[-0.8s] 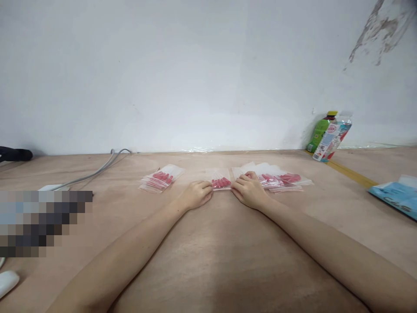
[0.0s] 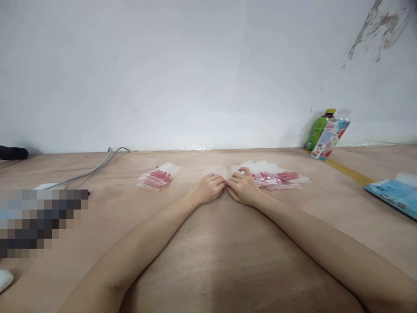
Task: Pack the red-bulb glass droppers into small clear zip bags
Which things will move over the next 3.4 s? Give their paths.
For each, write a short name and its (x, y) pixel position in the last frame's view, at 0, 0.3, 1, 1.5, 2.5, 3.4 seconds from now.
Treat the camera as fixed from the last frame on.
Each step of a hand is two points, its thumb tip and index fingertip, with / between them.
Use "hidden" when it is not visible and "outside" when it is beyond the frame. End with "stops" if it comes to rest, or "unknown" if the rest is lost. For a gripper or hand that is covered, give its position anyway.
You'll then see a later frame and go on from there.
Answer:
clear zip bag of red-bulb droppers: (217, 177) (217, 178) (215, 179) (219, 172) (242, 170) (242, 170)
clear zip bag of red-bulb droppers: (163, 174) (163, 174) (163, 174) (165, 174) (211, 177) (213, 178)
left hand: (223, 186)/(223, 189) (221, 186)/(219, 188) (202, 186)/(201, 189) (185, 175)/(182, 168) (218, 188)/(217, 178) (210, 189)/(214, 186)
right hand: (228, 185)/(229, 187) (228, 185)/(228, 187) (229, 184)/(229, 188) (235, 176)/(226, 174) (227, 190)/(224, 182) (225, 186)/(226, 187)

